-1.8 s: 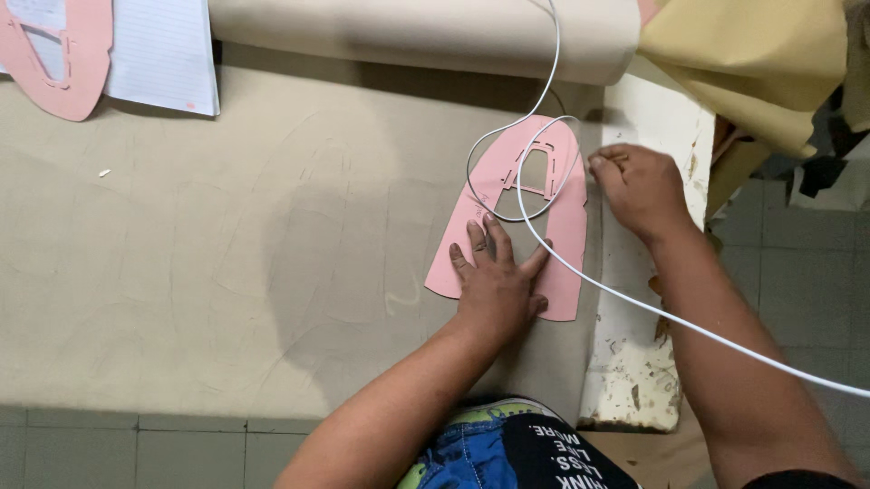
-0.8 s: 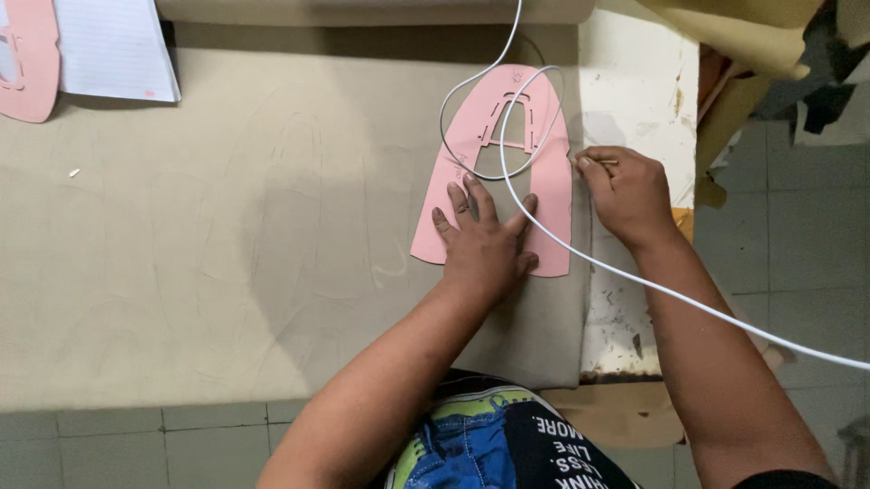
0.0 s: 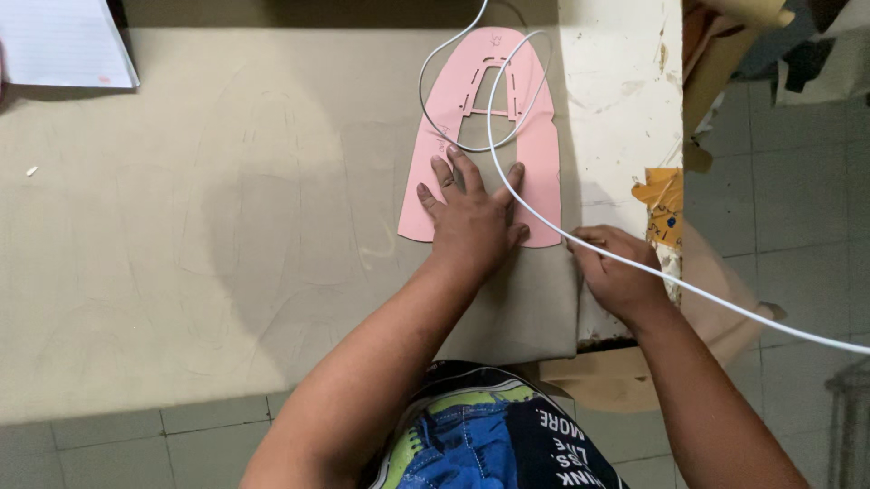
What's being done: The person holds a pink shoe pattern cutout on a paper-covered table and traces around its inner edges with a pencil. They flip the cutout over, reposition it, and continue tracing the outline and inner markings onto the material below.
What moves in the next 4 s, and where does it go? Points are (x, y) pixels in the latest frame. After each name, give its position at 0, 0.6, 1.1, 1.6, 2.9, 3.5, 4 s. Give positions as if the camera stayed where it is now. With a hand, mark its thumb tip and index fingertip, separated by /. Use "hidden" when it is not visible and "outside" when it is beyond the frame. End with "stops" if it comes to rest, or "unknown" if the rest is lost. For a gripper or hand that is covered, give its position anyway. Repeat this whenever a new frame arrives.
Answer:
thin gold marking pencil: (586, 242) (593, 256) (580, 254) (544, 261) (547, 242) (531, 191) (539, 144)
left hand: (524, 235)/(519, 168) (523, 233)/(517, 170) (510, 231)/(513, 169) (510, 231)/(513, 169) (477, 196)/(493, 160) (422, 204)/(437, 166) (434, 190)/(444, 161)
right hand: (573, 239)/(573, 233) (581, 255)/(577, 247) (568, 253)/(565, 246) (531, 259)/(525, 252) (534, 243)/(531, 239) (519, 192)/(521, 188) (529, 143)/(530, 141)

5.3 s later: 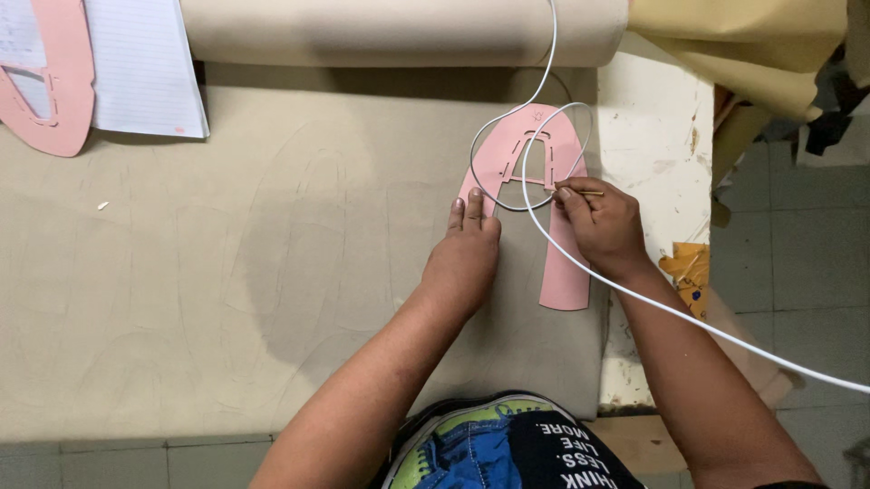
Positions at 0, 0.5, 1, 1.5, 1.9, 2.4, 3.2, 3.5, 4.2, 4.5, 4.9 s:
thin gold marking pencil: (580, 192) (574, 189) (569, 151) (572, 129) (575, 126) (552, 153) (550, 184) (542, 185) (535, 215) (537, 227) (515, 297)
left hand: (478, 247)/(483, 230) (480, 245)/(484, 227) (481, 246)/(485, 226) (486, 247)/(488, 229) (488, 246)/(489, 230) (490, 246)/(490, 225) (489, 244)/(492, 228) (487, 248)/(493, 225) (481, 257)/(490, 224) (468, 255)/(487, 219) (462, 269)/(485, 216)
right hand: (568, 192)/(561, 191) (559, 188)/(559, 184) (560, 155)/(560, 152) (561, 131)/(559, 133) (559, 130)/(558, 131) (542, 155)/(540, 151) (534, 187)/(535, 183) (535, 186)/(531, 181) (522, 220)/(517, 213) (523, 232)/(518, 226) (504, 299)/(499, 290)

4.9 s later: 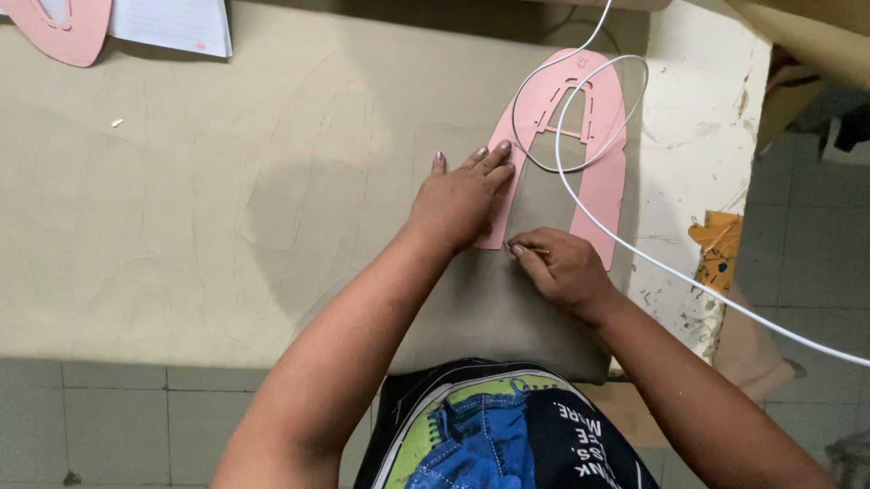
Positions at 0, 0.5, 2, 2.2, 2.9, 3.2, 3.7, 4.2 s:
thin gold marking pencil: (529, 247) (529, 249) (485, 256) (541, 247) (602, 122) (603, 118) (605, 99) (609, 74)
left hand: (478, 218)/(506, 166) (474, 227)/(502, 164) (463, 219)/(494, 163) (477, 193)/(497, 153) (471, 235)/(505, 131) (471, 236)/(504, 130) (474, 238)/(504, 130) (474, 227)/(503, 132)
right hand: (518, 248)/(514, 240) (521, 252)/(515, 243) (472, 257)/(472, 245) (523, 242)/(516, 234) (591, 120)/(585, 125) (588, 118)/(584, 125) (591, 99)/(589, 100) (600, 76)/(595, 76)

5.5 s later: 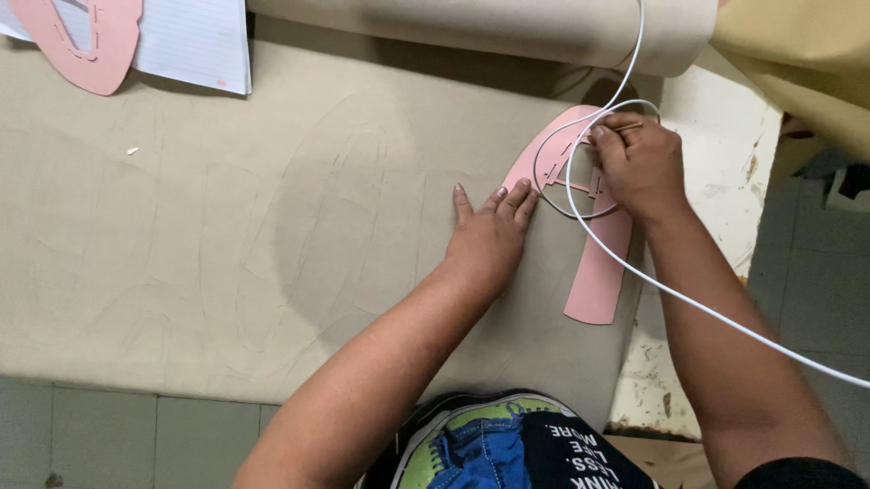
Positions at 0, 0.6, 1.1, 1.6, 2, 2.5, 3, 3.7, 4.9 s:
pink U-shaped shoe pattern cutout: (572, 186) (572, 186) (572, 186) (572, 186) (572, 186) (572, 186) (572, 186) (568, 181) (314, 209)
thin gold marking pencil: (618, 128) (604, 140) (597, 149) (581, 163) (583, 170) (594, 169) (641, 195) (663, 255) (655, 181)
left hand: (499, 252)/(534, 183) (494, 269)/(528, 189) (494, 275)/(531, 188) (495, 271)/(531, 187) (492, 283)/(530, 188) (491, 282)/(532, 185) (484, 284)/(529, 187) (489, 260)/(489, 214) (265, 291)/(244, 278)
right hand: (603, 131)/(601, 132) (589, 143)/(592, 141) (583, 152)/(581, 149) (573, 169)/(567, 167) (569, 173)/(564, 170) (578, 172)/(572, 179) (626, 192)/(618, 192) (653, 256)/(638, 246) (630, 170)/(625, 161)

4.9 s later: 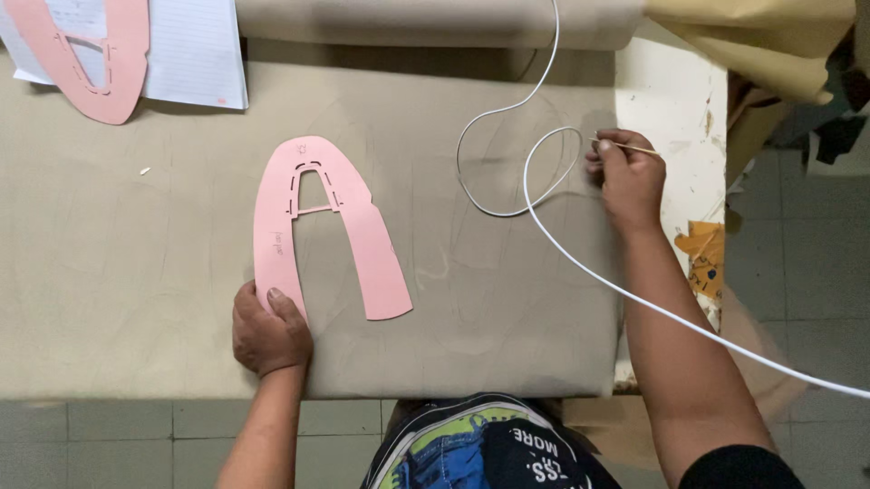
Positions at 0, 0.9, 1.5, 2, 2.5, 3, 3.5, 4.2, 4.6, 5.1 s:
pink U-shaped shoe pattern cutout: (315, 209) (314, 212) (315, 211) (315, 212) (299, 219) (280, 231) (280, 231) (276, 233) (211, 229) (214, 233)
thin gold marking pencil: (627, 145) (604, 100) (606, 104) (632, 156) (509, 376) (493, 376) (493, 373) (495, 385) (411, 355) (425, 183)
left hand: (276, 295)/(255, 285) (276, 301)/(253, 295) (276, 301)/(253, 294) (276, 299)/(254, 292) (267, 299)/(252, 286) (251, 311)/(225, 285) (250, 311)/(224, 286) (233, 315)/(214, 287) (163, 308)/(147, 290) (172, 314)/(155, 299)
right hand: (603, 138)/(597, 132) (580, 100)/(577, 98) (584, 104)/(584, 101) (611, 153)/(610, 147) (489, 365)/(493, 361) (478, 363)/(482, 359) (476, 364)/(480, 359) (474, 373)/(478, 370) (390, 363)/(391, 355) (402, 185)/(406, 178)

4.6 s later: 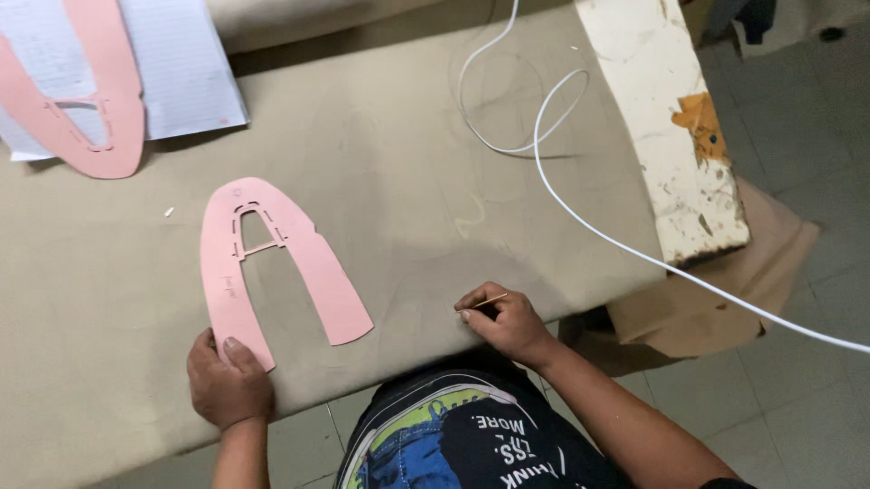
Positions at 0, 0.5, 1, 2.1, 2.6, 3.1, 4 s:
pink U-shaped shoe pattern cutout: (261, 247) (273, 255) (275, 265) (272, 265) (269, 262) (252, 261) (93, 298)
thin gold marking pencil: (483, 303) (442, 143) (395, 84) (385, 83) (397, 82) (418, 313) (370, 391)
left hand: (233, 343)/(210, 334) (243, 347)/(221, 339) (242, 355)/(219, 349) (233, 355)/(212, 351) (231, 356)/(208, 350) (216, 359)/(196, 353) (30, 407)/(20, 389)
right hand: (466, 315)/(463, 310) (422, 152)/(422, 146) (377, 92)/(378, 89) (367, 93)/(367, 90) (379, 93)/(380, 90) (407, 327)/(408, 347) (351, 387)/(353, 373)

